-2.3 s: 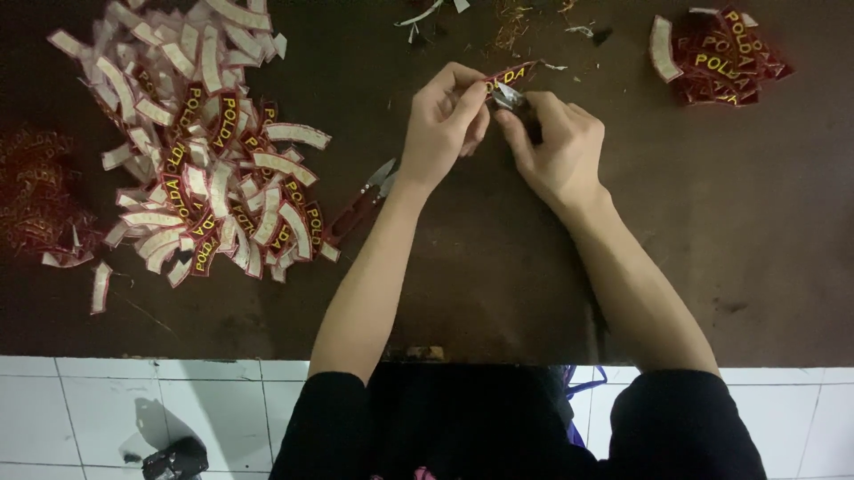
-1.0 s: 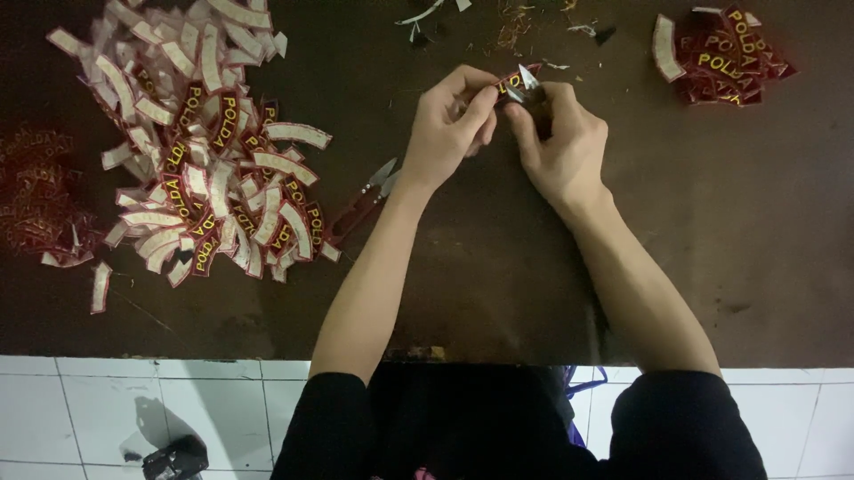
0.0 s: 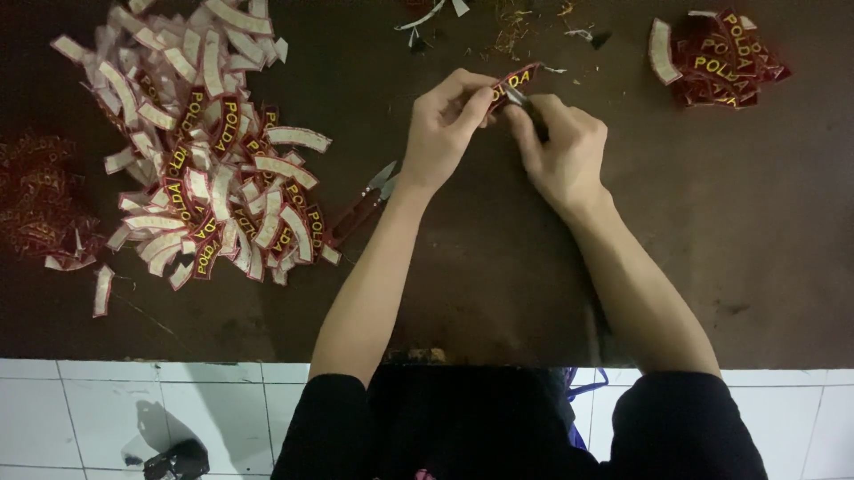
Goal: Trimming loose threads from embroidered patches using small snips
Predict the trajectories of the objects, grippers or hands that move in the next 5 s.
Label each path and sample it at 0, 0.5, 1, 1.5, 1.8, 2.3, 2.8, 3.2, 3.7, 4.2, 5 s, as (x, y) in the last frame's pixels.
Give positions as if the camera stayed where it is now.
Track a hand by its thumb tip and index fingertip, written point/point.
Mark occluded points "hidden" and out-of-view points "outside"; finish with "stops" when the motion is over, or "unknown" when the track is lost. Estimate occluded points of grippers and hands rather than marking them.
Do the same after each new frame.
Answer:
maroon POLDA patch: (508, 85) (527, 103) (514, 84) (510, 89) (510, 104) (499, 85) (515, 99) (518, 104) (487, 78) (486, 78) (491, 84)
dark-handled thread snips: (527, 107) (585, 98) (577, 96) (570, 110) (564, 109) (554, 124) (544, 126) (540, 130) (538, 140) (523, 101) (519, 111)
left hand: (489, 92)/(503, 95) (511, 104)/(522, 108) (496, 95)/(505, 95) (494, 98)/(505, 95) (499, 107)/(520, 99) (484, 92)/(507, 87) (511, 111)/(522, 102) (509, 110)/(519, 113) (479, 83)/(484, 93) (480, 86)/(492, 87) (485, 89)/(492, 104)
right hand: (515, 107)/(526, 120) (567, 78)/(540, 96) (548, 83)/(544, 67) (533, 103)/(550, 99) (544, 94)/(541, 99) (522, 108)/(534, 104) (533, 106)/(536, 120) (535, 121)/(541, 131) (527, 130)/(528, 139) (508, 111)/(529, 94) (508, 115)/(513, 113)

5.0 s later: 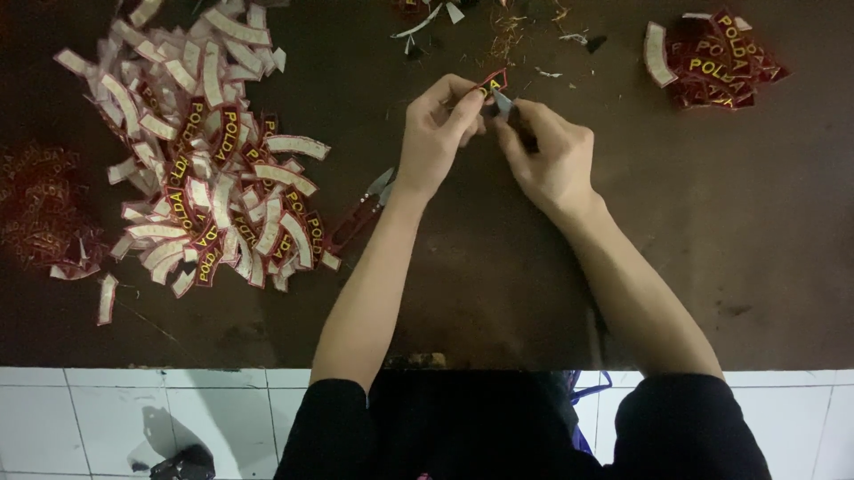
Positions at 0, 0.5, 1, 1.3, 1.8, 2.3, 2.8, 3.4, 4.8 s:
maroon POLDA patch: (484, 91) (488, 87) (477, 88) (474, 87) (479, 91) (497, 111) (510, 101) (518, 94) (504, 86)
dark-handled thread snips: (514, 116) (507, 115) (515, 115) (518, 115) (522, 113) (601, 86) (580, 95) (542, 112) (540, 104)
left hand: (479, 95)/(486, 110) (477, 98)/(486, 103) (468, 92)/(488, 94) (468, 94)/(485, 90) (471, 95)/(490, 94) (493, 108)/(502, 127) (475, 95)/(491, 83) (500, 111)/(513, 95) (483, 92)/(487, 96)
right hand: (502, 120)/(508, 118) (498, 120)/(508, 114) (504, 121)/(511, 112) (504, 121)/(518, 107) (510, 115)/(513, 104) (580, 71)/(559, 102) (542, 89)/(539, 97) (521, 101)/(536, 90) (520, 115)/(545, 95)

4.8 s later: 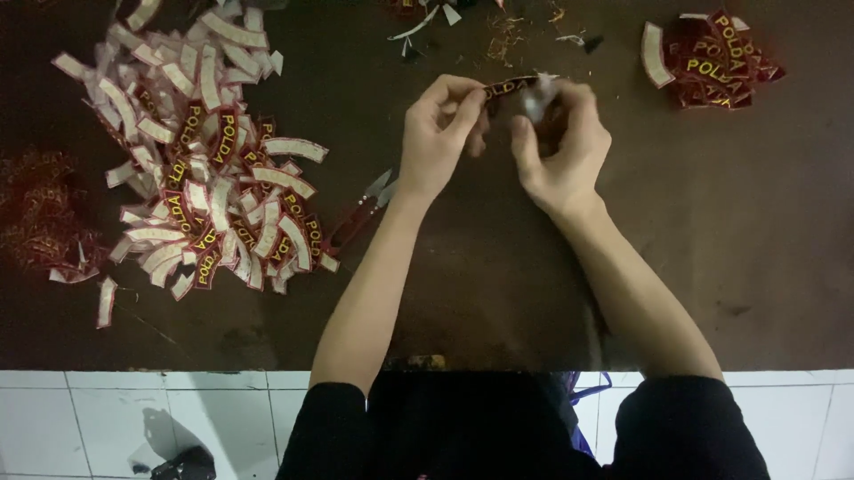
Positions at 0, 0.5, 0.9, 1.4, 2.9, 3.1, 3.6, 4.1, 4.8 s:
maroon POLDA patch: (504, 88) (497, 86) (495, 86) (498, 83) (498, 86) (515, 87) (528, 87) (505, 84) (496, 91)
dark-handled thread snips: (540, 105) (519, 109) (520, 110) (516, 112) (531, 112) (546, 125) (562, 110) (553, 118) (515, 118)
left hand: (482, 94)/(487, 98) (478, 93)/(477, 110) (475, 96)/(478, 108) (480, 95)/(480, 110) (478, 104)/(487, 103) (499, 115)/(503, 109) (504, 121)/(519, 108) (482, 97)/(491, 99) (476, 100)/(482, 112)
right hand: (520, 117)/(545, 97) (507, 117)/(527, 100) (509, 118)/(526, 105) (503, 124)/(519, 101) (514, 118)/(526, 103) (511, 110)/(518, 114) (530, 109)/(540, 121) (532, 106)/(554, 135) (500, 119)/(507, 117)

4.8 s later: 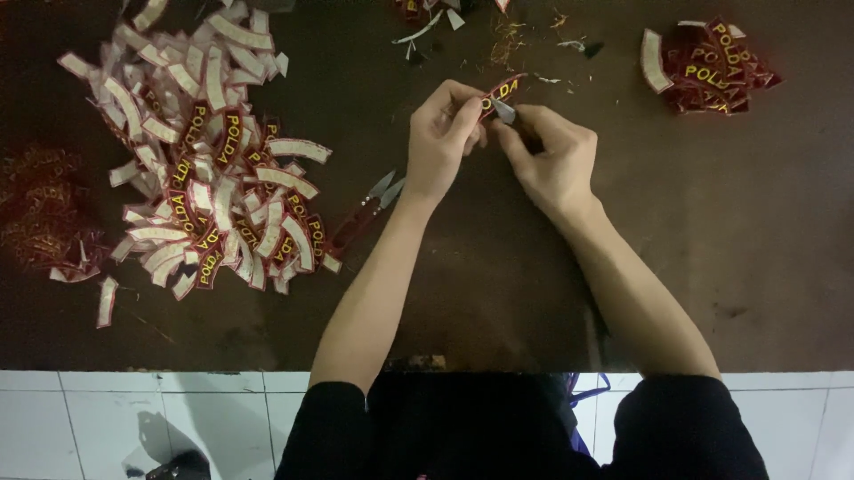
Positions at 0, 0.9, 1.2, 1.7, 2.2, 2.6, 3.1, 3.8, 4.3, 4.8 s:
maroon POLDA patch: (498, 95) (502, 115) (497, 106) (508, 101) (711, 76) stops
dark-handled thread snips: (516, 121) (556, 114) (564, 111) (572, 107) (782, 91) (587, 120) (534, 124) (576, 111) (580, 118) (545, 136)
maroon POLDA patch: (299, 148) (299, 148) (299, 148) (299, 148) (299, 148) (299, 148) (378, 133) (503, 109) (524, 104) (519, 115)
left hand: (479, 103)/(484, 114) (491, 107)/(486, 135) (462, 90)/(467, 60) (488, 102)/(488, 108) (456, 91)/(476, 109) (458, 121)/(470, 102) (323, 149)/(303, 146) (472, 103)/(485, 104) (491, 102)/(501, 101) (510, 120)/(518, 118)
right hand: (501, 122)/(508, 119) (521, 114)/(526, 127) (528, 105)/(526, 120) (535, 100)/(529, 119) (772, 62)/(759, 88) (578, 111)/(580, 82) (527, 137)/(535, 106) (533, 112)/(531, 117) (547, 117)/(577, 87) (529, 122)/(531, 116)

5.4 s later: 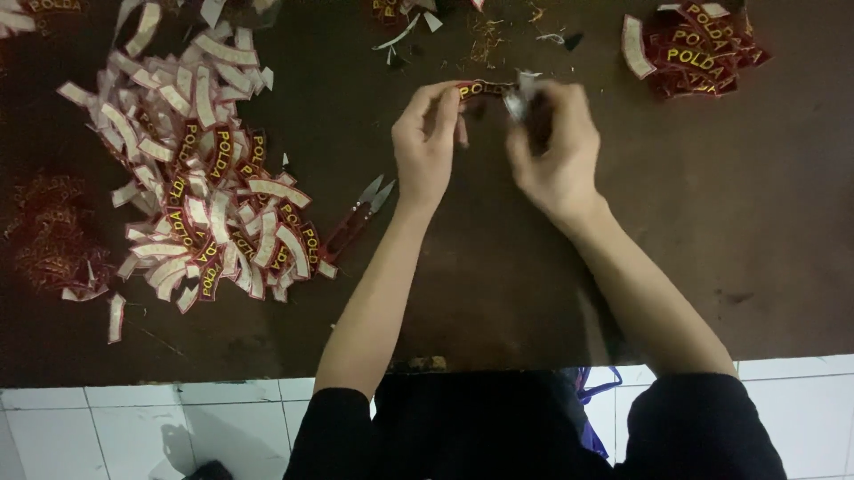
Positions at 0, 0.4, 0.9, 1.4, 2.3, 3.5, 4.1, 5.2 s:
dark-handled thread snips: (531, 111) (505, 119) (509, 121) (503, 128) (501, 126) (514, 115) (520, 112) (511, 114)
left hand: (452, 94)/(467, 89) (458, 97)/(471, 103) (471, 102)/(480, 118) (470, 99)/(478, 119) (464, 103)/(478, 107) (465, 99)/(477, 97) (468, 103)/(480, 94) (467, 101)/(477, 100)
right hand: (520, 119)/(531, 92) (497, 130)/(519, 111) (499, 129)/(511, 122) (491, 135)/(513, 126) (492, 134)/(511, 127) (503, 124)/(524, 120) (505, 120)/(530, 121) (495, 132)/(513, 119)

